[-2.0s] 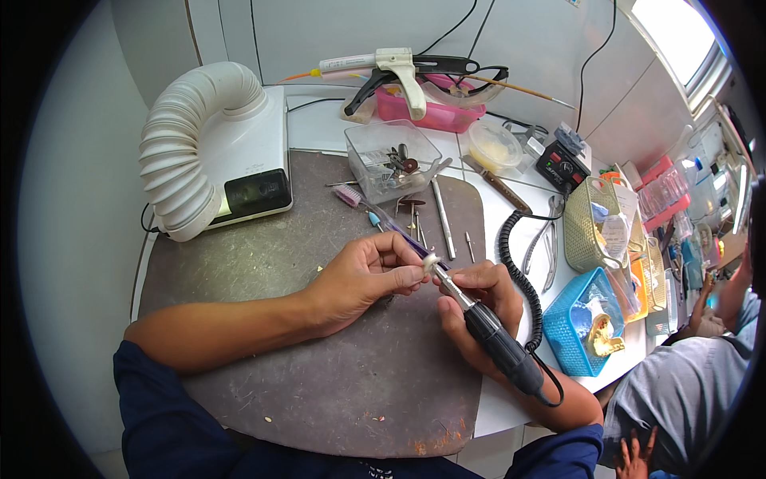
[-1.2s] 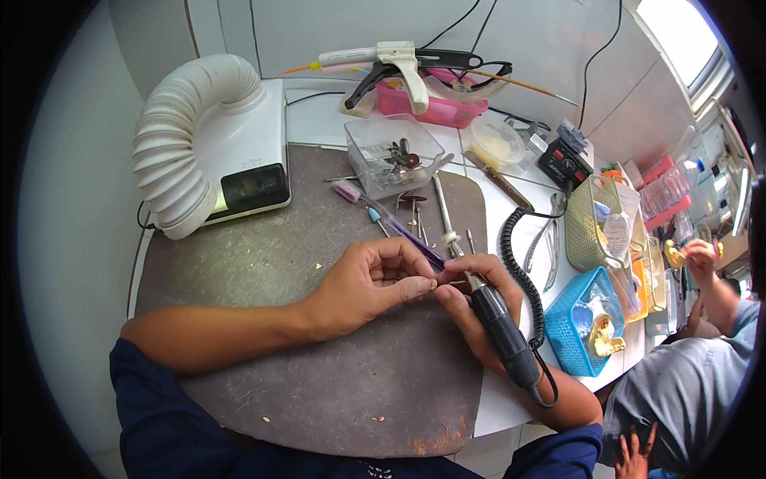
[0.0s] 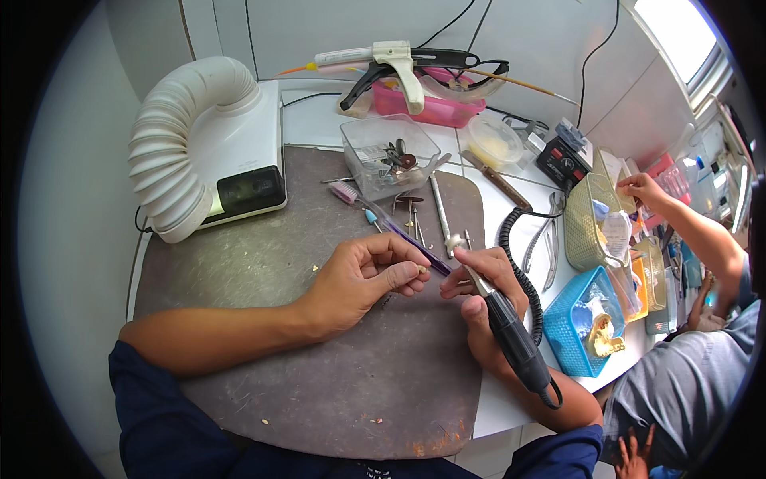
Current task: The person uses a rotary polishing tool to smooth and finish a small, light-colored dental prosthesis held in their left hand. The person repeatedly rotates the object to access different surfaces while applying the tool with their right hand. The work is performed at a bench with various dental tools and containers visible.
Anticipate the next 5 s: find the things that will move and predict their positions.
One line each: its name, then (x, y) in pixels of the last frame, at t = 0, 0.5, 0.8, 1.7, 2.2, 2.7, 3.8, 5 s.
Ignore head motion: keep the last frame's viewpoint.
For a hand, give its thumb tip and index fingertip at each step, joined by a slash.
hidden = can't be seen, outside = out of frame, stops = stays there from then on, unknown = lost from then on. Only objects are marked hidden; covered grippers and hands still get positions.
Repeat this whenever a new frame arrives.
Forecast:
black and silver rotary polishing handpiece: (507, 327) (502, 336) (498, 333) (496, 338) (499, 337) (496, 334) (491, 336) (494, 319)
small light-colored dental prosthesis: (424, 271) (426, 270) (425, 268) (426, 270) (425, 271) (424, 271) (423, 268) (434, 287)
right hand: (453, 294)/(458, 257) (450, 302)/(466, 275) (445, 301)/(466, 276) (441, 303)/(462, 281) (442, 304)/(463, 280) (443, 304)/(461, 280) (442, 307)/(460, 283) (438, 292)/(451, 265)

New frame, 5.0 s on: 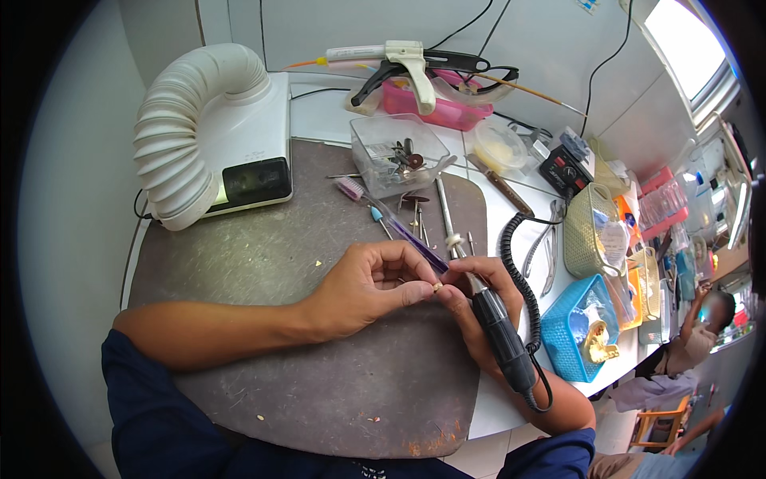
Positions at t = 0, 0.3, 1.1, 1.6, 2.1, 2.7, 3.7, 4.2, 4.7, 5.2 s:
black and silver rotary polishing handpiece: (496, 321) (496, 322) (502, 325) (497, 340) (483, 335) (469, 337) (469, 334) (467, 332) (458, 327) (455, 324)
small light-colored dental prosthesis: (437, 287) (438, 287) (429, 268) (429, 269) (421, 268) (410, 268) (410, 264) (406, 263) (397, 257) (385, 254)
left hand: (430, 292)/(432, 283) (433, 296)/(435, 284) (426, 273)/(426, 264) (423, 271)/(421, 261) (413, 272)/(406, 263) (409, 268)/(400, 258) (408, 266)/(396, 258) (404, 263)/(392, 255) (398, 259)/(385, 250) (387, 255)/(375, 243)
right hand: (441, 292)/(455, 265) (440, 292)/(454, 265) (450, 295)/(458, 266) (449, 307)/(468, 283) (437, 306)/(456, 282) (431, 307)/(445, 281) (431, 305)/(446, 278) stops

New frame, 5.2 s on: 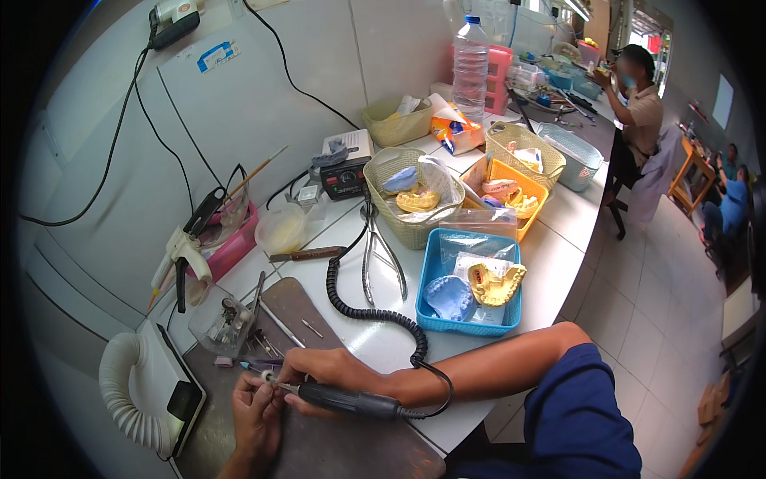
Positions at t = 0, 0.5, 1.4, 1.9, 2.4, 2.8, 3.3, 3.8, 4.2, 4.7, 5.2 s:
black and silver rotary polishing handpiece: (332, 398) (346, 403) (337, 402) (341, 397) (344, 398) (347, 402) (342, 399) (340, 399) (339, 403) (342, 401) (348, 391)
small light-colored dental prosthesis: (269, 384) (279, 393) (273, 390) (279, 385) (279, 385) (280, 387) (280, 385) (281, 385) (278, 389) (278, 387) (286, 384)
left hand: (267, 386)/(260, 382) (276, 396)/(266, 391) (271, 392)/(265, 384) (275, 389)/(268, 383) (277, 389)/(273, 384) (277, 389)/(273, 383) (278, 389)/(271, 386) (277, 388)/(270, 386) (276, 389)/(269, 385) (278, 386)/(272, 384) (283, 388)/(281, 382)
right hand: (296, 399)/(292, 378) (301, 405)/(295, 383) (300, 403)/(294, 383) (301, 401)/(295, 379) (304, 401)/(297, 380) (306, 402)/(299, 380) (302, 401)/(296, 380) (302, 400)/(295, 378) (301, 402)/(293, 383) (305, 398)/(296, 377) (315, 391)/(303, 369)

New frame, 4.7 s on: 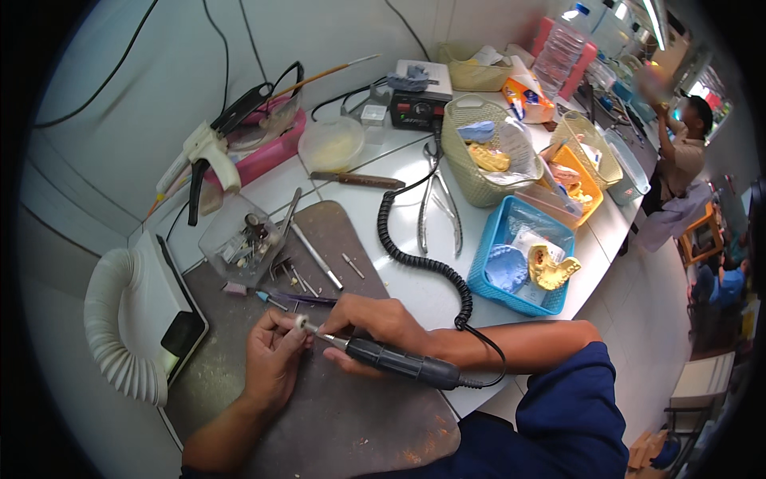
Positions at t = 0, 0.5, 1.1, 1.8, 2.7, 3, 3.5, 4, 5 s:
black and silver rotary polishing handpiece: (382, 357) (397, 350) (398, 356) (393, 357) (380, 358) (379, 354) (379, 354) (378, 354) (384, 344)
small light-colored dental prosthesis: (303, 329) (314, 328) (318, 329) (311, 330) (299, 328) (300, 327) (301, 326) (296, 328) (314, 332)
left hand: (304, 328)/(295, 324) (310, 332)/(308, 324) (314, 334)/(311, 328) (307, 335)/(295, 331) (298, 331)/(287, 327) (298, 332)/(286, 327) (298, 331)/(286, 326) (295, 331)/(284, 327) (313, 334)/(301, 328)

